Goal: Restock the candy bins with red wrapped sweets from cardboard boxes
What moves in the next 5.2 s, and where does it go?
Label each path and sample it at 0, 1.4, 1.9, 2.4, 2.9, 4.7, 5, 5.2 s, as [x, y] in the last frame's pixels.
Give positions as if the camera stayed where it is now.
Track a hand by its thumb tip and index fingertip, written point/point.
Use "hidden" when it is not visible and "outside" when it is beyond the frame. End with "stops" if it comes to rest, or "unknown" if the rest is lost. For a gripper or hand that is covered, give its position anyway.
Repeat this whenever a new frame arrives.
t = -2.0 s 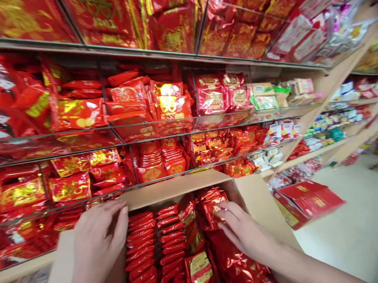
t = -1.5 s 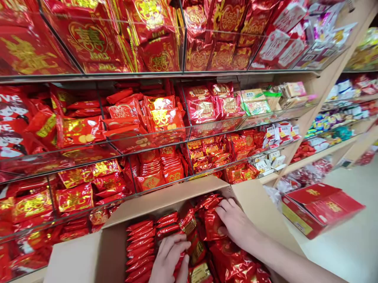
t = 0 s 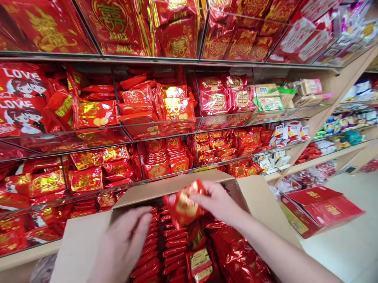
red and gold candy packet: [186, 205] [155, 150] [154, 147] [154, 147] [154, 147] hidden hidden hidden
red and gold candy packet: [201, 264] [201, 264] [195, 255] [187, 244] [179, 232] [164, 148] [154, 152] [154, 153]
left hand: [150, 217]/[152, 211] [131, 198]/[132, 200] [130, 199]/[131, 199] [129, 200]/[130, 197] [170, 222]/[177, 220] [130, 198]/[131, 198] stops
right hand: [189, 195]/[188, 195] [157, 149]/[162, 145] [193, 267]/[188, 261] [192, 266]/[187, 249] [183, 211]/[187, 221] [167, 145]/[168, 143] [159, 147]/[160, 144] [156, 153]/[157, 143]

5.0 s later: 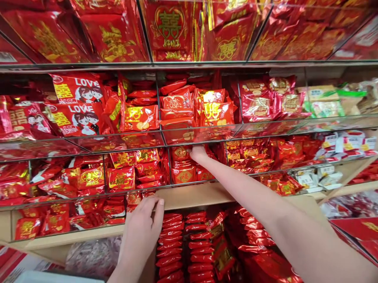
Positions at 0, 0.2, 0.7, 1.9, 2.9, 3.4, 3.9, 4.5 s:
red and gold candy packet: hidden hidden hidden [268, 270] [253, 262] [244, 260] [240, 261] [239, 279]
left hand: [162, 203]/[162, 202] [162, 203]/[163, 202] [163, 203]/[163, 202] [164, 202]/[161, 201] [236, 235]/[236, 244] [223, 230]/[219, 215] [210, 233]/[214, 251] [225, 249]/[219, 259]
right hand: [186, 150]/[187, 146] [183, 155]/[183, 145] [180, 156]/[176, 147] [268, 279]/[258, 256] [257, 238]/[254, 251] [252, 218]/[243, 232] [252, 224]/[251, 242] [239, 249]/[236, 239]

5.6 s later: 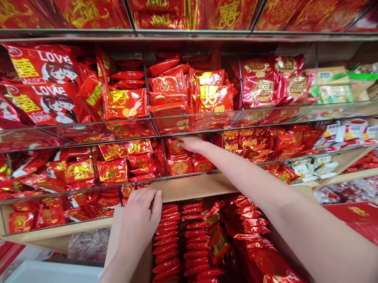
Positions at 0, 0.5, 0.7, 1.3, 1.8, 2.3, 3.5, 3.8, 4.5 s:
red and gold candy packet: hidden hidden hidden hidden [272, 245] [238, 247] [218, 240] [235, 199] [181, 145]
left hand: [161, 194]/[160, 197] [161, 194]/[161, 198] [161, 194]/[160, 197] [164, 194]/[162, 195] [201, 223]/[197, 205] [219, 225]/[220, 230] [192, 228]/[196, 234] [174, 214]/[171, 205] [158, 195]/[158, 195]
right hand: [178, 144]/[172, 137] [178, 151]/[168, 139] [178, 152]/[170, 136] [252, 237]/[240, 223] [273, 233]/[268, 238] [250, 228]/[249, 243] [234, 253]/[225, 230] [232, 200]/[229, 191] [183, 144]/[179, 135]

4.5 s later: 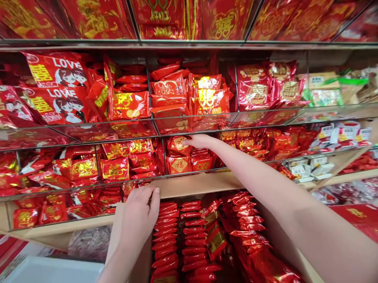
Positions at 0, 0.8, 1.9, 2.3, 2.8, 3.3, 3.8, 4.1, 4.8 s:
red and gold candy packet: hidden hidden hidden [214, 220] [214, 217] [219, 234] [224, 226] [218, 233] [217, 222]
left hand: [158, 191]/[158, 192] [158, 191]/[158, 193] [159, 190]/[158, 191] [160, 191]/[159, 194] [162, 199]/[161, 192] [193, 216]/[200, 224] [199, 213]/[207, 218] [203, 219]/[196, 200] [220, 237]/[205, 212]
right hand: [182, 143]/[179, 135] [180, 145]/[178, 136] [203, 162]/[200, 155] [205, 209]/[204, 209] [213, 208]/[211, 206] [239, 204]/[239, 225] [245, 236]/[246, 242] [242, 270]/[240, 233] [229, 227]/[227, 225]

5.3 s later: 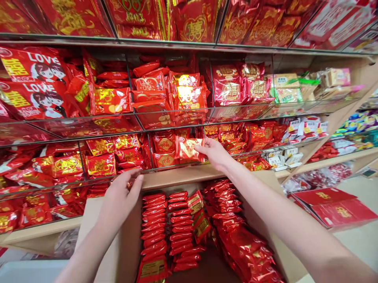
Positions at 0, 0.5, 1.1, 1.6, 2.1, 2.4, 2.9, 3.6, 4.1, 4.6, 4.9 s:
red and gold candy packet: [190, 149] [164, 144] [165, 145] [166, 144] [166, 144] [166, 144] [166, 144] [166, 144] [166, 144] hidden hidden
red and gold candy packet: hidden hidden hidden hidden hidden [239, 250] [210, 253] [206, 235] [186, 170] [165, 144] [163, 146]
left hand: [145, 180]/[144, 175] [141, 180]/[142, 182] [142, 180]/[144, 183] [144, 181]/[146, 183] [144, 180]/[144, 181] [144, 181]/[143, 179] [201, 226]/[203, 224] [186, 219]/[189, 230] [140, 189]/[136, 183] [136, 183]/[137, 186] [136, 183]/[138, 186]
right hand: [192, 147]/[194, 146] [169, 144]/[172, 136] [173, 147]/[175, 137] [196, 219]/[194, 222] [219, 234]/[219, 229] [236, 248]/[239, 250] [227, 257]/[220, 247] [217, 208]/[221, 225] [191, 172]/[193, 168] [170, 145]/[174, 140] [169, 148]/[175, 141]

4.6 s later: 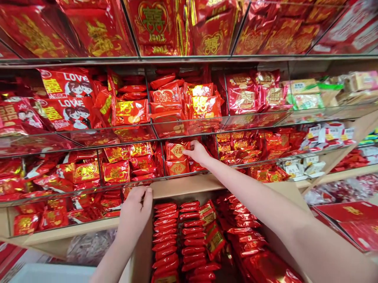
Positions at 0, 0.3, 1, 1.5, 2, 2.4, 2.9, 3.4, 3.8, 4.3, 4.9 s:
red and gold candy packet: hidden hidden hidden outside [244, 257] [233, 245] [238, 222] [213, 233] [219, 247] [183, 155] [178, 154]
left hand: [151, 190]/[152, 193] [151, 190]/[152, 193] [152, 190]/[152, 192] [155, 188]/[153, 188] [234, 231]/[235, 236] [220, 231]/[222, 247] [209, 215]/[215, 217] [203, 217]/[218, 215] [226, 263]/[222, 240] [156, 188]/[156, 185] [156, 190]/[156, 190]
right hand: [183, 152]/[186, 147] [181, 154]/[187, 147] outside/[260, 272] outside/[279, 278] [244, 236]/[245, 244] [253, 216]/[247, 230] [249, 225]/[252, 242] [231, 237]/[228, 242] [227, 251]/[220, 230] [187, 158]/[191, 150] [185, 170]/[187, 161]

